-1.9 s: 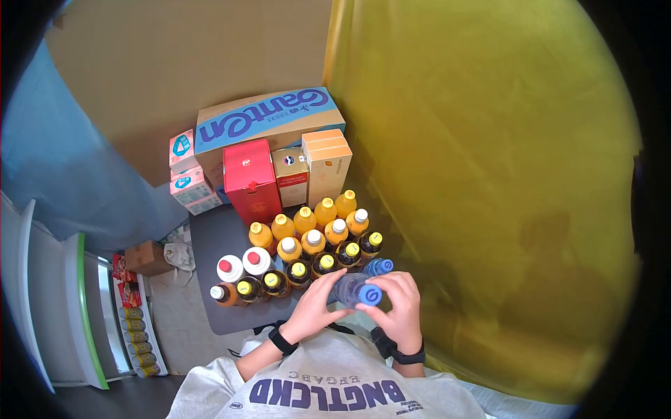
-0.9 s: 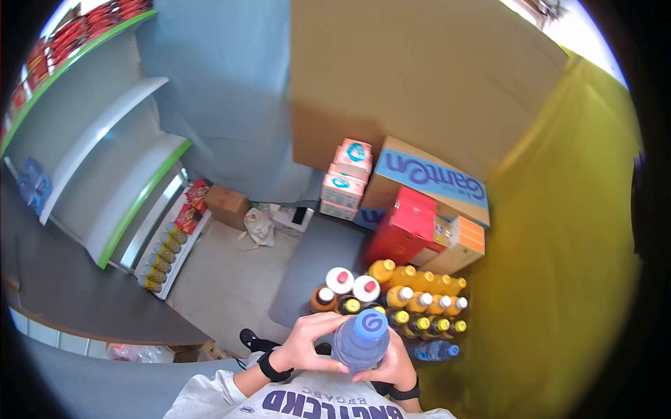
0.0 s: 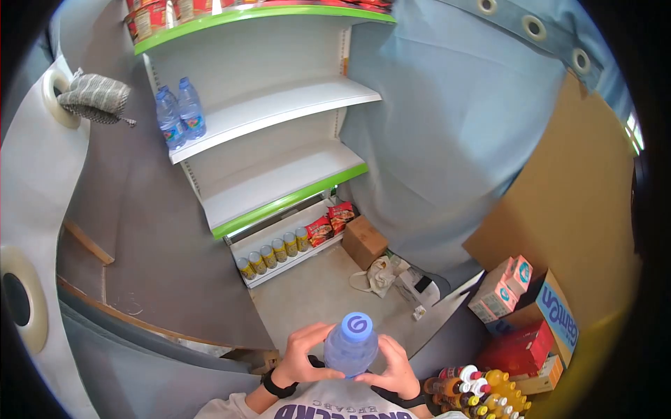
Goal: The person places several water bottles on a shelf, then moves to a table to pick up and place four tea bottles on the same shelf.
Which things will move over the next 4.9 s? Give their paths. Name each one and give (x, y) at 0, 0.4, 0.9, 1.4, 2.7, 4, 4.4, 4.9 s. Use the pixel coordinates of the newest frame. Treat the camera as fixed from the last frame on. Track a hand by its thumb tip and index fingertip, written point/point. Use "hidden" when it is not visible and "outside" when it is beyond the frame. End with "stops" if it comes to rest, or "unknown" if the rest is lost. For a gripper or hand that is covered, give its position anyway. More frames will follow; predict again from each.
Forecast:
clear water bottle with blue cap: (351, 346) (302, 290) (306, 211) (304, 188) (218, 103) (209, 98) stops
left hand: (347, 373)/(341, 327) (310, 319)/(288, 280) (317, 234)/(291, 206) (314, 207)/(290, 187) (230, 132)/(219, 119) (214, 125)/(188, 117) (221, 130)/(202, 119) (264, 135)/(259, 126)
right hand: (350, 380)/(364, 340) (318, 328)/(316, 285) (324, 239)/(320, 205) (322, 216)/(317, 190) (219, 119)/(229, 100) (219, 133)/(216, 125) (231, 128)/(228, 122) (306, 159)/(305, 157)

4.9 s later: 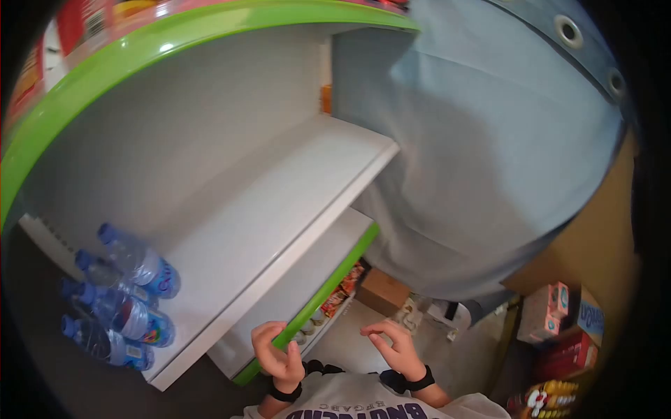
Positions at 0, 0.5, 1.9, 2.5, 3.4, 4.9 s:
left hand: (296, 343)/(276, 326) (437, 332)/(432, 311) (534, 356)/(541, 354) (533, 405)/(540, 404) unknown
right hand: (371, 336)/(366, 332) (478, 349)/(477, 344) (511, 406)/(513, 403) outside unknown

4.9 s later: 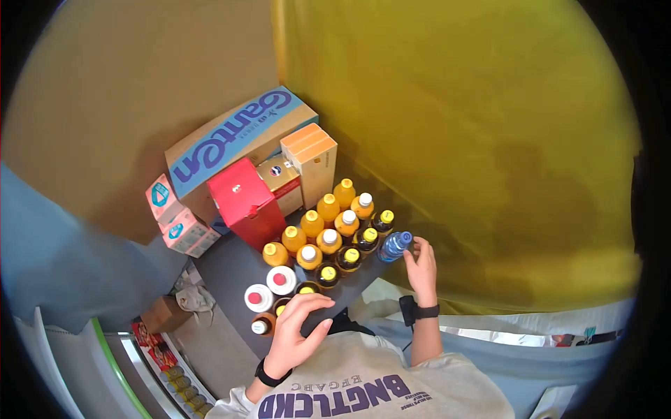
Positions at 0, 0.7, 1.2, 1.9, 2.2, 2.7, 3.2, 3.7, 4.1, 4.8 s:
clear water bottle with blue cap: (394, 247) (394, 247) (400, 260) (391, 264) (352, 305) (236, 404) outside outside outside outside
left hand: (329, 322)/(329, 304) (397, 275)/(391, 260) (399, 279)/(386, 252) (400, 290)/(370, 247) (366, 335)/(324, 294) outside/(211, 396) outside outside outside outside
right hand: (406, 252)/(415, 239) (393, 254)/(402, 230) (398, 268)/(405, 245) (398, 296)/(400, 240) (369, 335)/(347, 287) outside/(239, 370) outside outside outside outside/(108, 411)

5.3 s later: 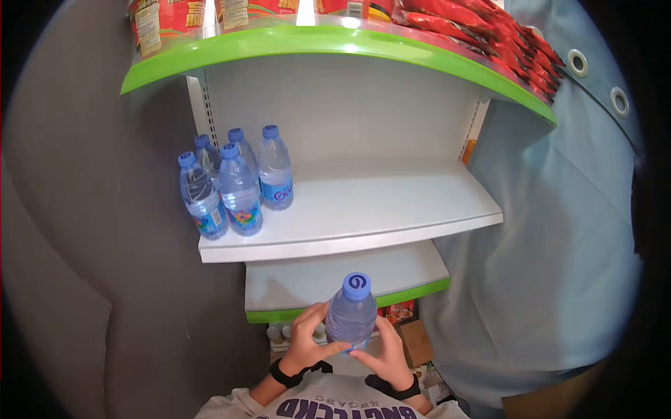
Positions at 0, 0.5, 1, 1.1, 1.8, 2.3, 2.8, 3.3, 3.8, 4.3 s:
clear water bottle with blue cap: (351, 313) (298, 254) (281, 193) (280, 193) (277, 193) (276, 188) (275, 188) (275, 188) hidden hidden
left hand: (350, 344)/(336, 302) (301, 287)/(279, 242) (290, 272)/(270, 230) (291, 269)/(270, 228) (291, 271)/(268, 233) (292, 267)/(271, 229) (289, 269)/(273, 233) (334, 281)/(329, 252) (460, 361)/(472, 341) outside/(519, 414)
right hand: (348, 353)/(368, 313) (295, 294)/(317, 256) (281, 234)/(304, 202) (281, 236)/(301, 203) (281, 239)/(300, 208) (280, 236)/(300, 205) (282, 237)/(299, 208) (383, 306)/(396, 288) (456, 407)/(460, 402) outside

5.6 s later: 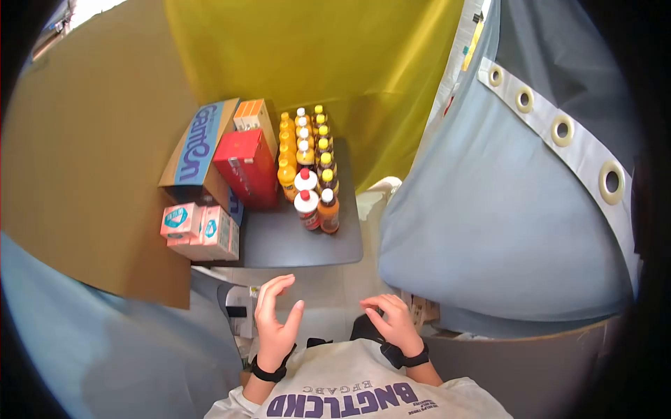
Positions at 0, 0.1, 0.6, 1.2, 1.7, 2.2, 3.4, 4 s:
gray-blue curtain with eyelets: (498, 230) (498, 230) (498, 230) (494, 197) (496, 196) (480, 137) (422, 63) (422, 63)
left hand: (300, 303)/(291, 280) (314, 284)/(305, 260) (400, 218)/(392, 193) (398, 174)/(392, 155) (386, 160)/(381, 145) (383, 135)/(377, 124) (369, 89)/(357, 81) (331, 96)/(317, 96)
right hand: (367, 310)/(365, 305) (385, 290)/(382, 284) (500, 218)/(508, 210) (521, 232)/(539, 239) (492, 229)/(492, 233) (444, 163)/(441, 167) (399, 93)/(393, 92) (336, 96)/(330, 96)

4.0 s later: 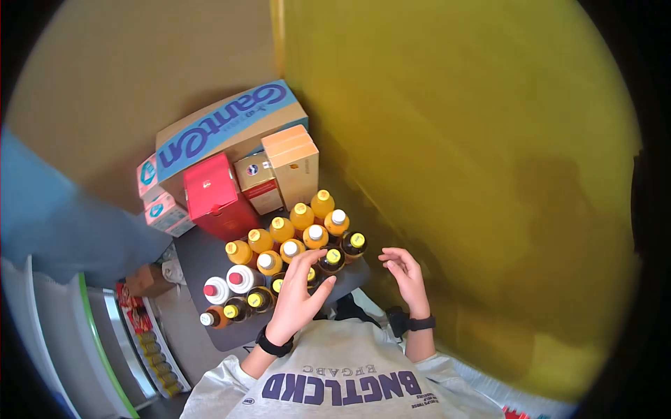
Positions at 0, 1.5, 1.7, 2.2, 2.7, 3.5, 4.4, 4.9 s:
dark tea bottle with yellow cap: (352, 247) (374, 253) (388, 269) (347, 283) (312, 318) outside outside outside
left hand: (332, 280)/(323, 255) (383, 269)/(359, 241) (386, 278)/(364, 248) (379, 311)/(348, 298) (341, 348)/(292, 336) outside outside outside
right hand: (387, 262)/(384, 251) (390, 256)/(389, 235) (410, 298)/(411, 264) (376, 316)/(357, 281) (339, 349)/(320, 321) outside outside outside

